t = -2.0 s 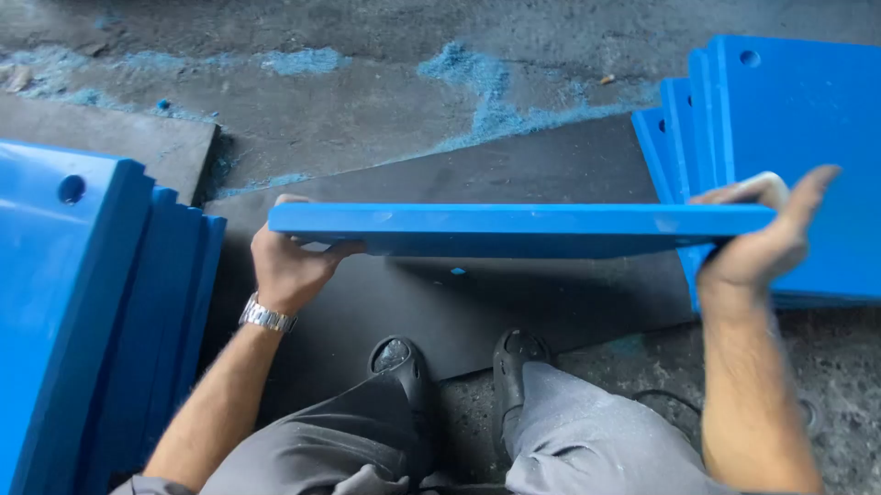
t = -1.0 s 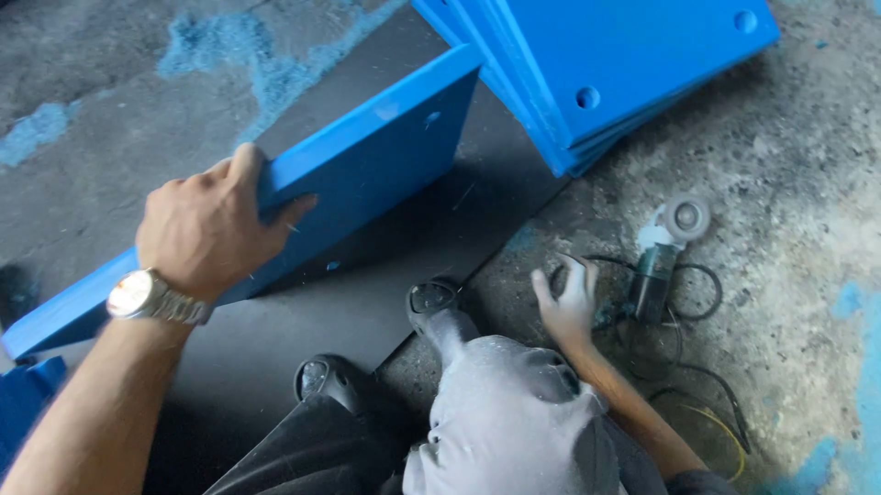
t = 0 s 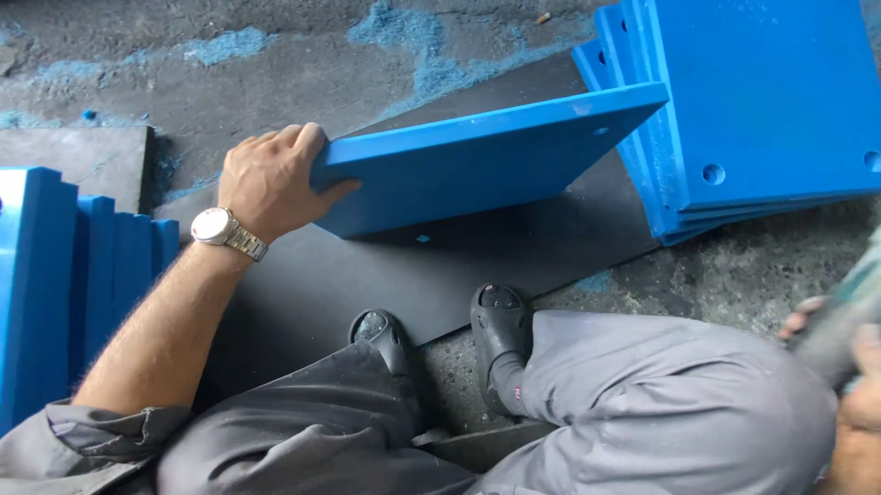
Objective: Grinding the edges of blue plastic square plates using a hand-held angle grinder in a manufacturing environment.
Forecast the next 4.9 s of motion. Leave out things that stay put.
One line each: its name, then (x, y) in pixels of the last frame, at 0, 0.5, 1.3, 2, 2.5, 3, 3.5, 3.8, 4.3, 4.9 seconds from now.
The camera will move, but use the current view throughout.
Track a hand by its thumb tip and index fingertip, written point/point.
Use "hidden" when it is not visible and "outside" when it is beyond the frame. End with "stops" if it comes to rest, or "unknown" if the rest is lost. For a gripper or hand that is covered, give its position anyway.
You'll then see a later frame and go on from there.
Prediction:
blue plastic square plate: (475, 158) (449, 189) (458, 223) (460, 222) (455, 214) (464, 212) (454, 214) (456, 215) (441, 213) (459, 214)
corded angle grinder: (847, 313) (769, 314) (536, 314) (563, 315) (732, 282) (547, 303) (544, 306) (391, 332) (399, 335) (384, 345)
left hand: (356, 188)/(315, 155) (318, 225)/(279, 201) (335, 257)/(309, 234) (336, 257)/(312, 233) (335, 251)/(311, 229) (337, 252)/(311, 224) (333, 254)/(301, 230) (324, 255)/(294, 231) (321, 249)/(290, 224) (326, 255)/(298, 227)

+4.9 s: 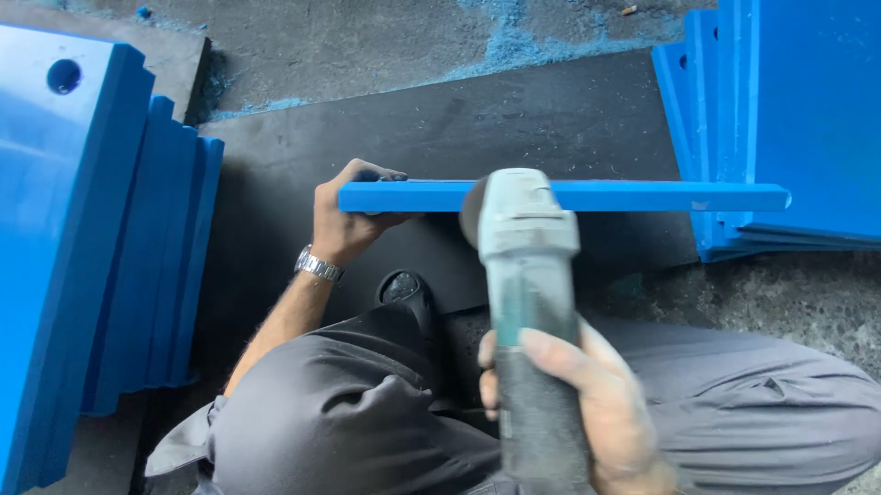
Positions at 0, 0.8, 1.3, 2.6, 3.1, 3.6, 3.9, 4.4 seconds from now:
blue plastic square plate: (564, 195) (552, 156) (510, 112) (508, 101) (507, 121) (496, 145) stops
corded angle grinder: (533, 316) outside outside outside (852, 256) (843, 272) (826, 268) (802, 268)
left hand: (414, 212)/(393, 177) (405, 158)/(384, 115) (668, 115)/(668, 58) (391, 145)/(360, 99) (402, 173)/(380, 136) (385, 174)/(369, 127) (386, 189)/(371, 136) (387, 185)/(371, 136)
right hand: (540, 333)/(506, 318) outside outside/(858, 290) outside/(843, 283) (838, 294)/(799, 233) (830, 304)/(793, 238) (813, 302)/(777, 240) (783, 295)/(754, 241)

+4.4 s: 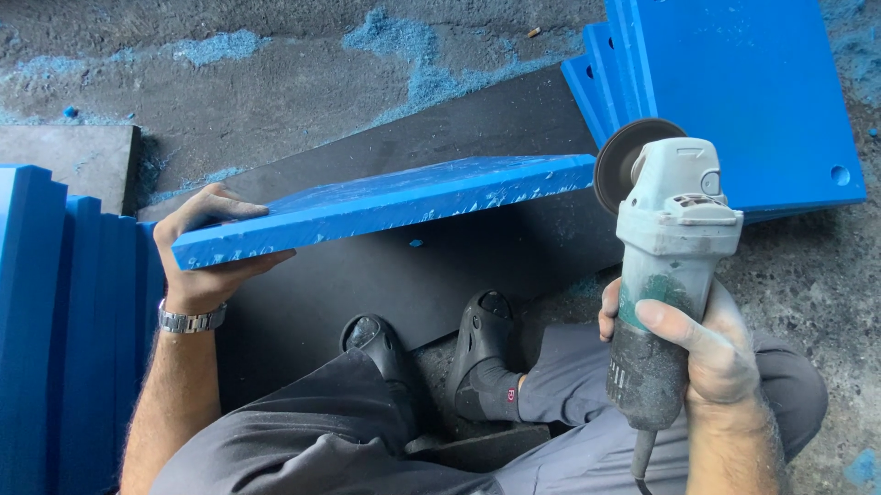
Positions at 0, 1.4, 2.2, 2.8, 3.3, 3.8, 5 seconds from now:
blue plastic square plate: (385, 203) (391, 206) (386, 206) (388, 209) (387, 219) (390, 220) (385, 226)
corded angle grinder: (666, 278) (522, 308) (575, 308) (607, 300) (448, 338) (398, 354) (286, 378)
left hand: (286, 257)/(260, 214) (291, 252)/(262, 213) (289, 253)/(261, 213) (294, 256)/(262, 217) (295, 260)/(261, 236) (291, 262)/(256, 238) (283, 258)/(254, 232)
right hand: (648, 308)/(630, 254) (503, 349)/(498, 311) (556, 342)/(542, 310) (591, 326)/(574, 277) (429, 384)/(427, 333) (381, 407)/(385, 361) (259, 433)/(287, 369)

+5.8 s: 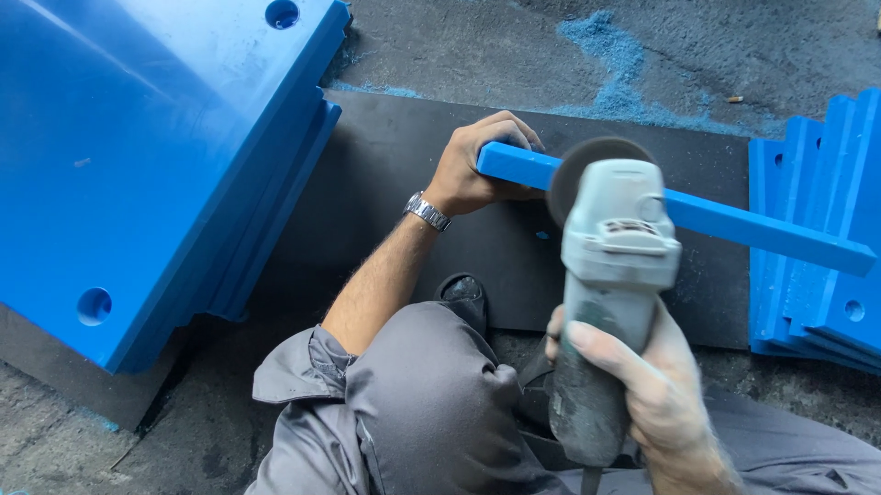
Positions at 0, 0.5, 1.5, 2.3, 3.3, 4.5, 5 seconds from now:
blue plastic square plate: (672, 209) (670, 211) (667, 208) (680, 115) (683, 77) (648, 183) (633, 190)
corded angle grinder: (608, 302) (549, 308) (700, 350) outside outside outside outside
left hand: (533, 192)/(530, 156) (534, 186)/(529, 158) (543, 201)/(535, 168) (572, 90)/(561, 15) (878, 115)/outside (522, 168)/(504, 133) (512, 181)/(499, 147)
right hand: (578, 331)/(576, 287) (529, 331)/(525, 293) (725, 358)/(666, 329) outside outside outside outside

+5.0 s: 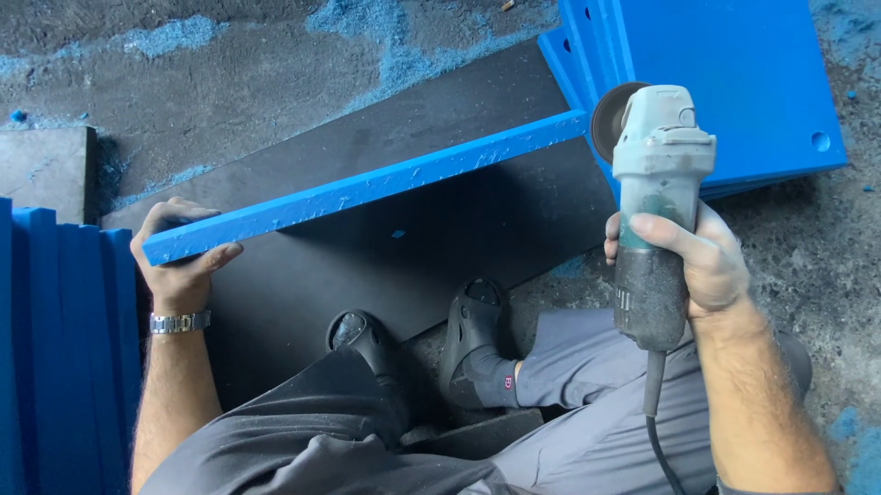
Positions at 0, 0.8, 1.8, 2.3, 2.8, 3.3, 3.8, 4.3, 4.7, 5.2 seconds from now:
corded angle grinder: (657, 213) (638, 207) (490, 258) (655, 228) (447, 265) (527, 238) (374, 281) (255, 313) (322, 303) (312, 306)
left hand: (239, 247)/(209, 222) (240, 245)/(214, 222) (249, 248)/(220, 222) (251, 245)/(223, 219) (259, 241)/(223, 216) (262, 236)/(226, 211) (257, 237)/(222, 212) (255, 235)/(224, 212) (261, 241)/(225, 219) (260, 244)/(226, 221)
right hand: (642, 221)/(626, 199) (622, 213)/(612, 196) (479, 276)/(476, 252) (644, 229)/(624, 205) (426, 289)/(430, 249) (503, 244)/(504, 217) (346, 309)/(355, 272) (222, 350)/(249, 292) (285, 331)/(309, 288) (272, 341)/(298, 300)

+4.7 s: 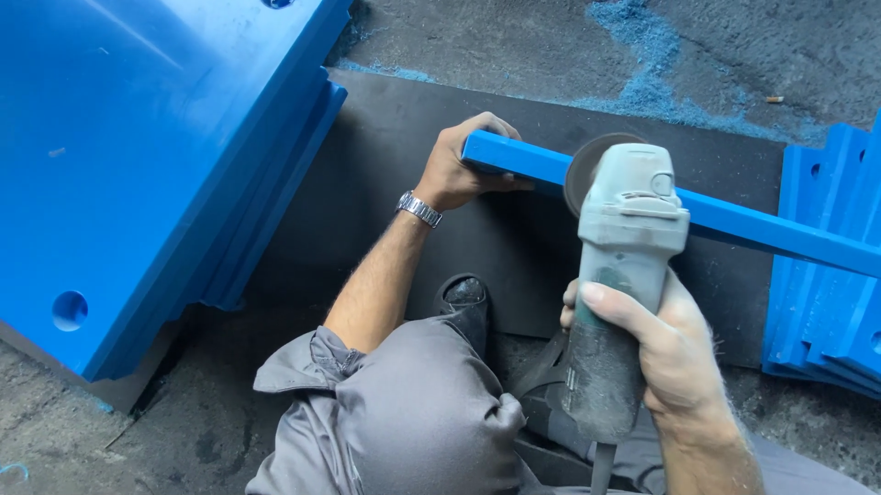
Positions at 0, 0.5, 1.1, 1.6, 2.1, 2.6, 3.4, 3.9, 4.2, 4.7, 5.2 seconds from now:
blue plastic square plate: (688, 209) (684, 213) (669, 211) (675, 207) (649, 209) (635, 193) (701, 179) (658, 151) (668, 156) (719, 176) (761, 189)
corded angle grinder: (619, 282) (613, 279) (553, 293) (640, 320) outside outside outside outside outside outside (823, 492)
left hand: (520, 182)/(509, 146) (520, 184)/(510, 147) (511, 180)/(503, 153) (511, 185)/(503, 157) (512, 185)/(504, 162) (502, 173)/(496, 148) (713, 189)/(745, 145) outside outside/(877, 183) outside outside
right hand: (587, 288)/(588, 256) (575, 289)/(574, 261) (559, 264)/(528, 260) (665, 299)/(625, 286) outside outside outside outside outside outside (775, 479)/outside

